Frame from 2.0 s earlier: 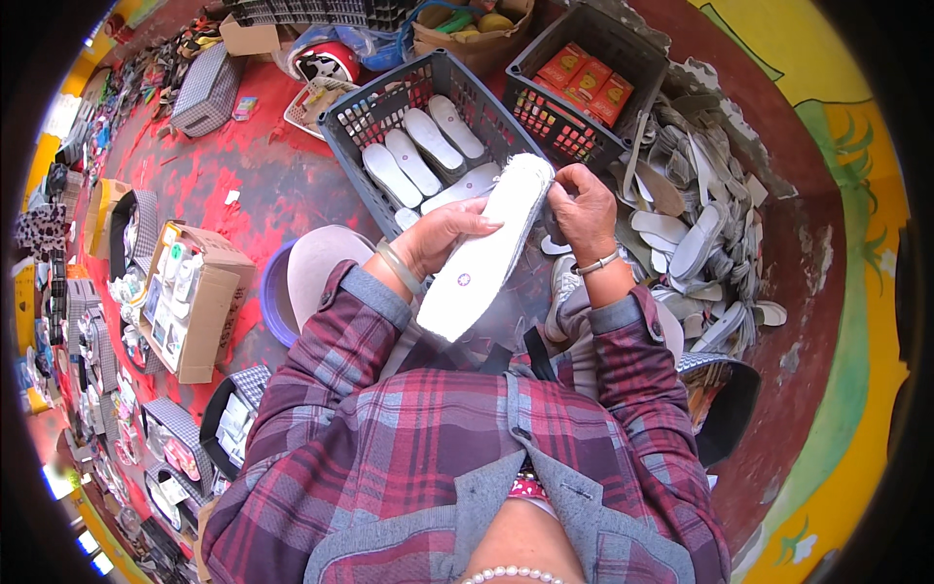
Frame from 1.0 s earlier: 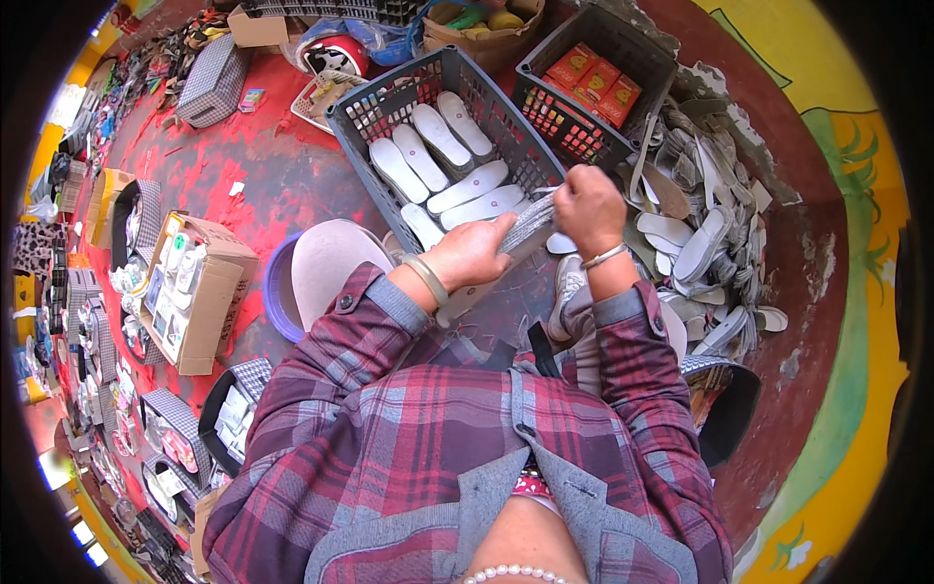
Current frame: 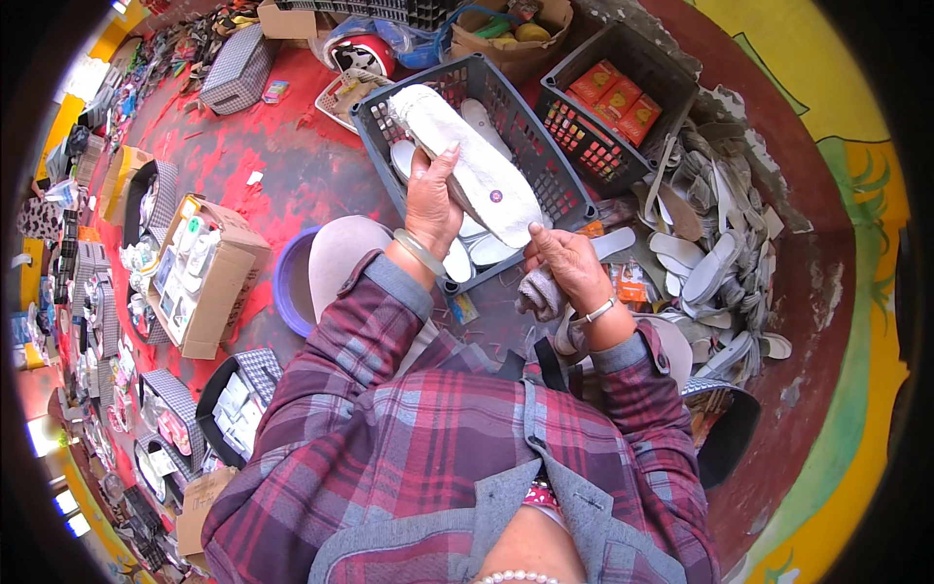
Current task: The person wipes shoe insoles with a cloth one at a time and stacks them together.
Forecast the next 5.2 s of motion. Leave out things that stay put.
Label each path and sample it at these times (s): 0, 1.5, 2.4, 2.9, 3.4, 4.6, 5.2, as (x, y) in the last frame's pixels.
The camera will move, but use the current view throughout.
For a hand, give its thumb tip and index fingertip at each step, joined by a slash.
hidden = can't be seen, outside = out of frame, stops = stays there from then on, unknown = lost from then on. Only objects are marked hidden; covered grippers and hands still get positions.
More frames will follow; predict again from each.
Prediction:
stack of white insoles: (470, 165) (468, 223) (467, 216) (489, 154) (498, 179) (524, 183) (501, 184)
grey wiping cloth: (539, 293) (558, 285) (570, 302) (540, 286) (654, 175) (501, 235) (490, 237)
left hand: (450, 146)/(448, 128) (377, 187)/(396, 183) (401, 211)/(385, 160) (439, 142)/(497, 128) (465, 140)/(513, 148) (507, 164)/(538, 176) (484, 149)/(521, 161)
right hand: (533, 233)/(528, 253) (560, 220)/(544, 190) (551, 262)/(546, 211) (549, 230)/(555, 200) (703, 182)/(670, 156) (524, 244)/(515, 228) (516, 274)/(493, 263)

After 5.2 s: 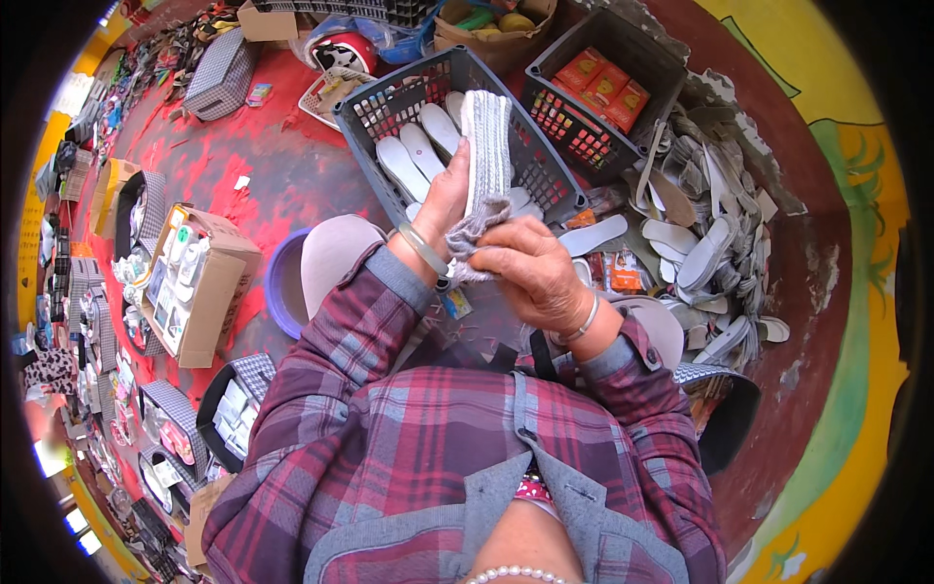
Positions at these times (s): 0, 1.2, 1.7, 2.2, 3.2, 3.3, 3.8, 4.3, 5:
stack of white insoles: (486, 178) (451, 156) (513, 173) (503, 193) (521, 251) (530, 246) (507, 225) (476, 181) (452, 150)
grey wiping cloth: (474, 234) (530, 259) (554, 269) (553, 288) (551, 171) (601, 148) (523, 173) (505, 210) (472, 182)
left hand: (466, 142)/(505, 153) (414, 128)/(447, 126) (515, 159)/(492, 159) (459, 139)/(548, 158) (527, 180)/(561, 202) (539, 186)/(570, 217) (499, 154)/(533, 171) (441, 144)/(483, 144) (429, 156)/(475, 154)
right hand: (504, 270)/(479, 260) (527, 217)/(529, 232) (534, 209)/(518, 196) (532, 226)/(498, 223) (563, 191)/(557, 170) (617, 156)/(615, 136) (536, 199)/(520, 183) (518, 267)/(497, 264) (462, 235)/(444, 207)

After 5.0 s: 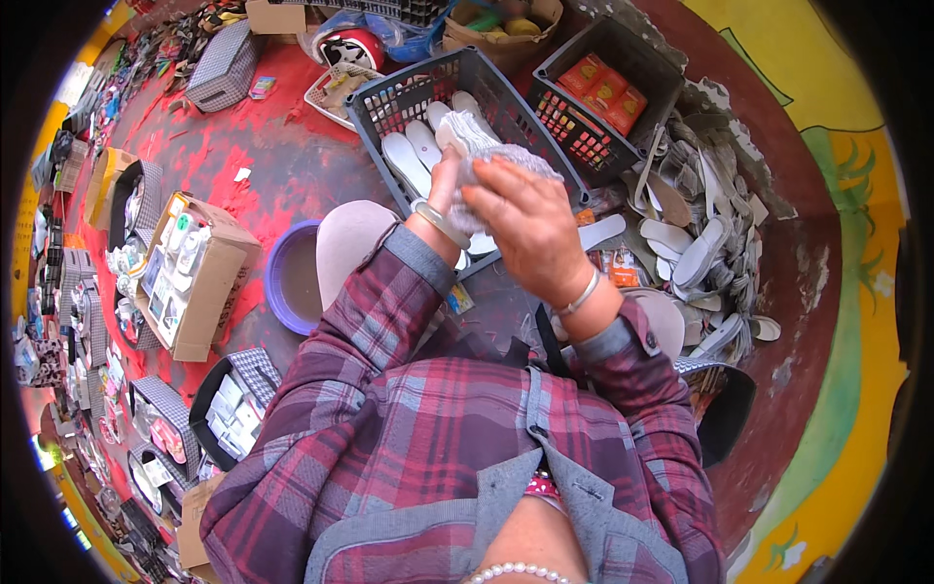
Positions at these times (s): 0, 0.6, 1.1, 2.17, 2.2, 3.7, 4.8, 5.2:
stack of white insoles: (470, 143) (493, 160) (512, 230) (529, 232) (534, 227) (524, 217) (471, 166) (513, 184)
grey wiping cloth: (504, 168) (600, 201) (522, 185) (565, 155) (596, 137) (558, 129) (551, 279) (554, 316)
left hand: (447, 148)/(492, 148) (474, 142)/(498, 142) (525, 155)/(561, 172) (543, 166)/(565, 182) (548, 170)/(567, 191) (534, 151)/(559, 177) (469, 140)/(503, 126) (517, 135)/(547, 151)
right hand: (491, 218)/(476, 190) (626, 212)/(631, 184) (546, 200)/(531, 171) (582, 167)/(583, 146) (596, 146)/(604, 124) (575, 148)/(564, 118) (556, 232)/(533, 235) (541, 245)/(498, 245)

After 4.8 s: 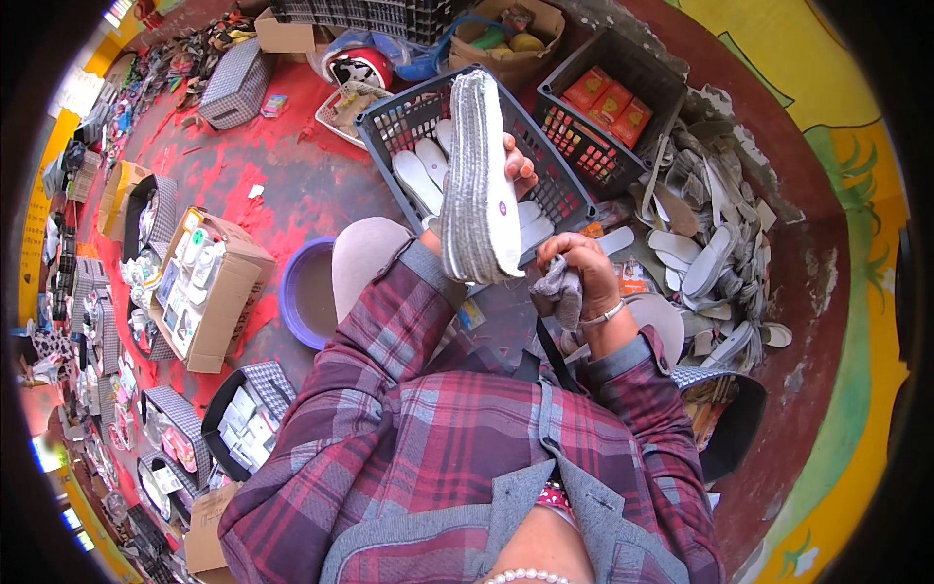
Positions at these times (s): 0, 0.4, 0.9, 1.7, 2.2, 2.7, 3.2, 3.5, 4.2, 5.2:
stack of white insoles: (479, 182) (520, 199) (552, 171) (551, 199) (547, 197) (550, 194) (544, 199) stops
grey wiping cloth: (559, 292) (562, 328) (575, 321) (595, 310) (586, 302) (599, 310) (581, 315) (592, 308) (584, 301) (582, 306)
left hand: (476, 157)/(509, 143) (522, 152)/(552, 166) (559, 189)/(550, 153) (534, 171)/(561, 178) (533, 169)/(567, 179) (536, 188)/(556, 182) (561, 207)/(561, 194) (537, 186)/(557, 186) (547, 195)/(565, 193) (557, 206)/(564, 195)
right hand: (563, 245)/(541, 249) (548, 258)/(507, 259) (554, 244)/(582, 234) (584, 233)/(566, 225) (567, 242)/(565, 214) (597, 231)/(575, 228) (549, 264)/(563, 226) (589, 229)/(576, 218) (563, 250)/(568, 225) (559, 251)/(564, 227)

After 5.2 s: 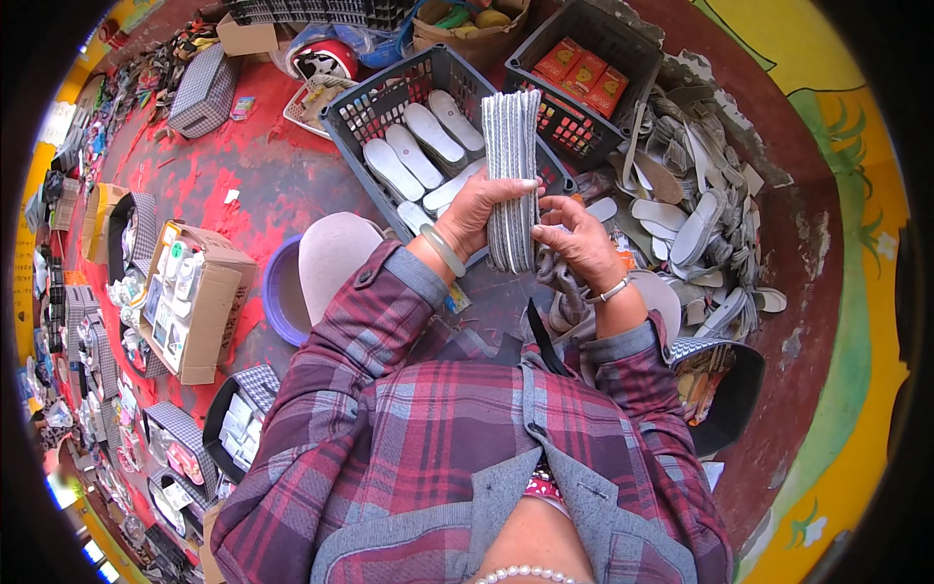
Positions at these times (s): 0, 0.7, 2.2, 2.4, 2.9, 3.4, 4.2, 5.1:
grey wiping cloth: (562, 285) (559, 281) (579, 286) (579, 285) (559, 287) (572, 290) (560, 300) (568, 258)
left hand: (526, 182)/(533, 171) (531, 187)/(535, 164) (509, 167)/(528, 166) (506, 165)/(527, 165) (518, 175)/(534, 176) (515, 171)/(534, 171) (532, 171)/(525, 167) (526, 173)/(513, 158)
right hand: (532, 230)/(537, 203) (533, 226)/(539, 204) (570, 209)/(552, 197) (571, 210)/(555, 197) (528, 231)/(540, 191) (549, 218)/(543, 192) (526, 237)/(533, 198) (565, 207)/(561, 194)

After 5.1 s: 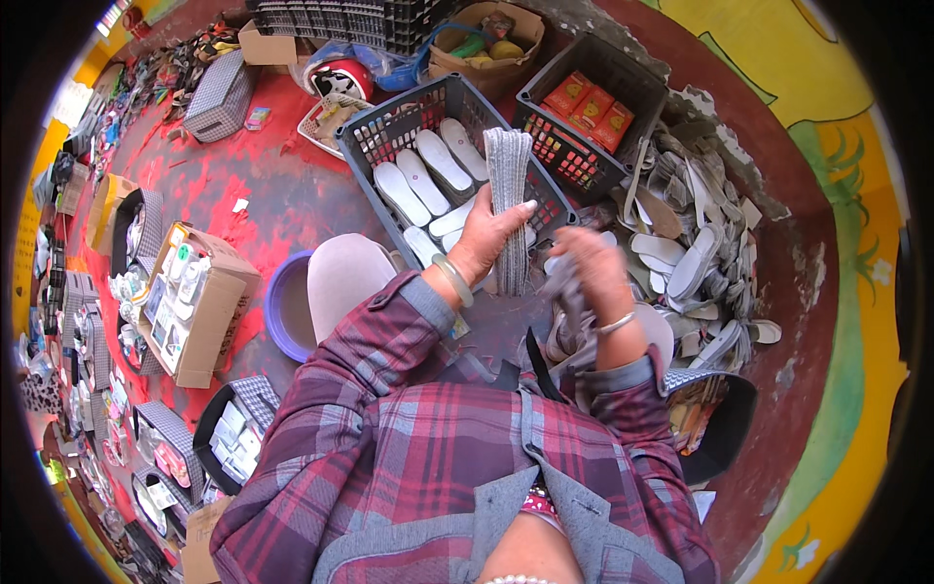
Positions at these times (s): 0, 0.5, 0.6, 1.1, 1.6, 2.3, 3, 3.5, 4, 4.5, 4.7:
stack of white insoles: (509, 201) (546, 246) (546, 250) (585, 266) (557, 251) (516, 263) (485, 298) (515, 270) (493, 292) (503, 318) (502, 318)
grey wiping cloth: (568, 289) (574, 190) (580, 194) (619, 203) (605, 220) (588, 265) (567, 381) (551, 383) (585, 333) (583, 322) (585, 322)
left hand: (532, 206)/(520, 191) (566, 275)/(566, 228) (564, 287)/(567, 230) (562, 305)/(580, 245) (557, 287)/(565, 226) (517, 278)/(558, 248) (489, 314)/(535, 323) (461, 250)/(509, 243) (475, 249)/(510, 256) (493, 274)/(525, 276) (494, 270)/(529, 278)
right hand: (567, 240)/(564, 228) (563, 206)/(582, 166) (571, 204)/(584, 173) (623, 196)/(624, 186) (607, 213)/(606, 189) (594, 249)/(593, 233) (520, 359)/(510, 319) (536, 328)/(515, 294) (583, 280)/(580, 232) (563, 280)/(549, 229) (571, 274)/(561, 219)

